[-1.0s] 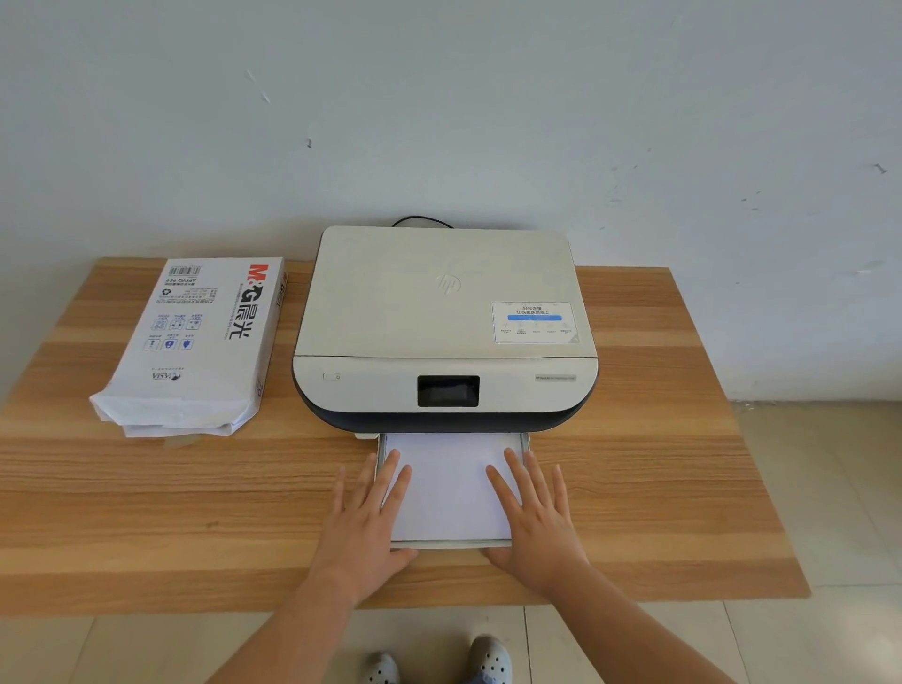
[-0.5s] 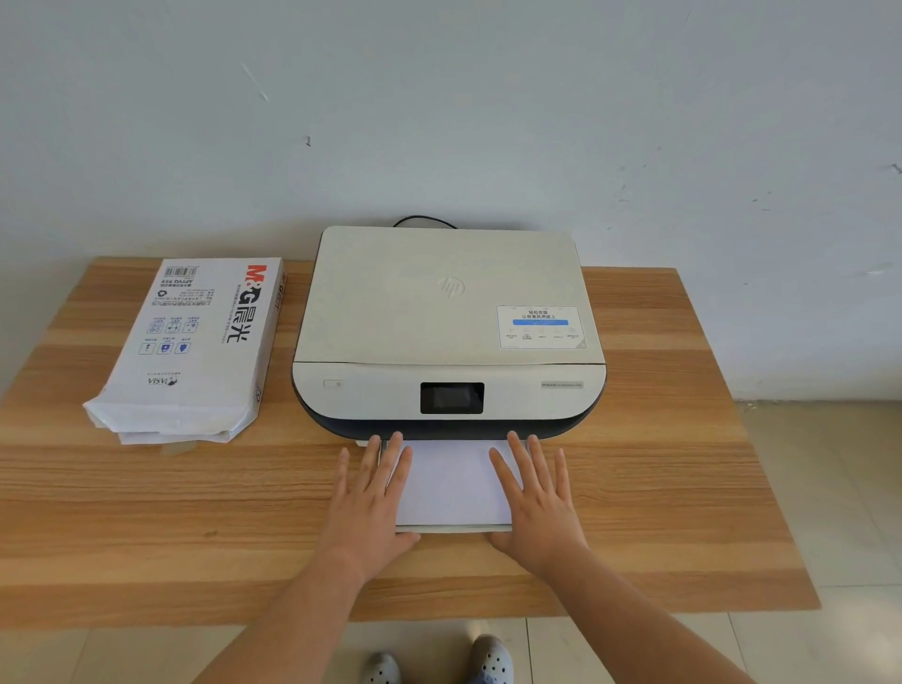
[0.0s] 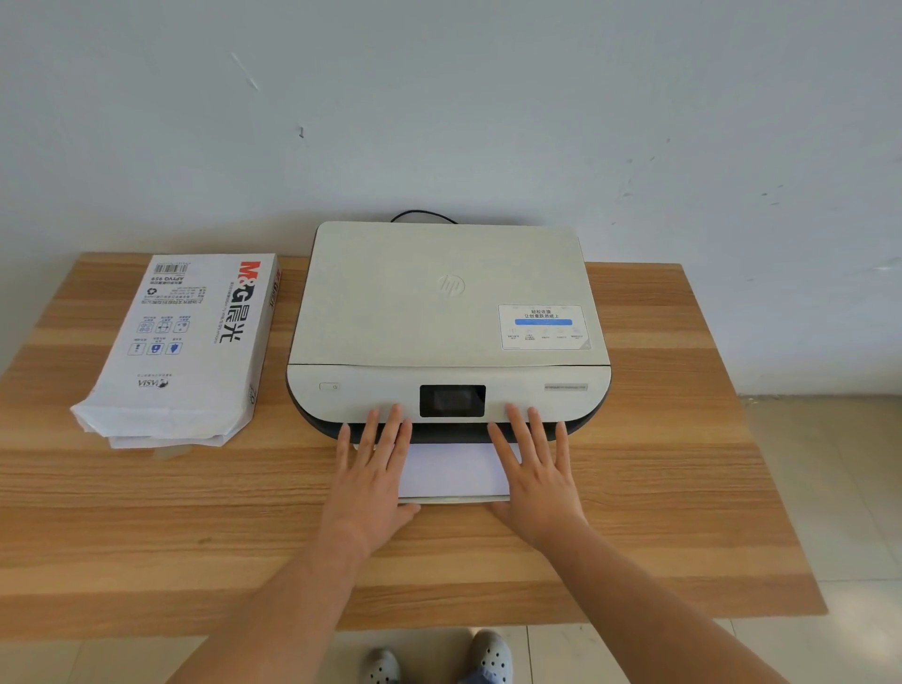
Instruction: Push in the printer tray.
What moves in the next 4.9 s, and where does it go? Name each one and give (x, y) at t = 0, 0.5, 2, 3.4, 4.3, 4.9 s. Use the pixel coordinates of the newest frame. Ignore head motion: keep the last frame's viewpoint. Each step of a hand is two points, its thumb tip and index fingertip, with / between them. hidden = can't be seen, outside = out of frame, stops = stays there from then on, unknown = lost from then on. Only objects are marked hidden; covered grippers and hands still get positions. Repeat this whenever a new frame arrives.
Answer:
printer paper tray loaded with white paper: (452, 472) (454, 464) (452, 452) (452, 445) (451, 444) (456, 461)
left hand: (419, 500)/(401, 417) (414, 493)/(400, 413) (371, 462)/(400, 411) (366, 478)/(398, 406) (394, 470)/(396, 421) (450, 480)/(414, 433)
right hand: (491, 510)/(499, 426) (492, 495)/(496, 414) (504, 470)/(497, 412) (508, 449)/(496, 409) (495, 466)/(495, 417) (481, 480)/(509, 425)

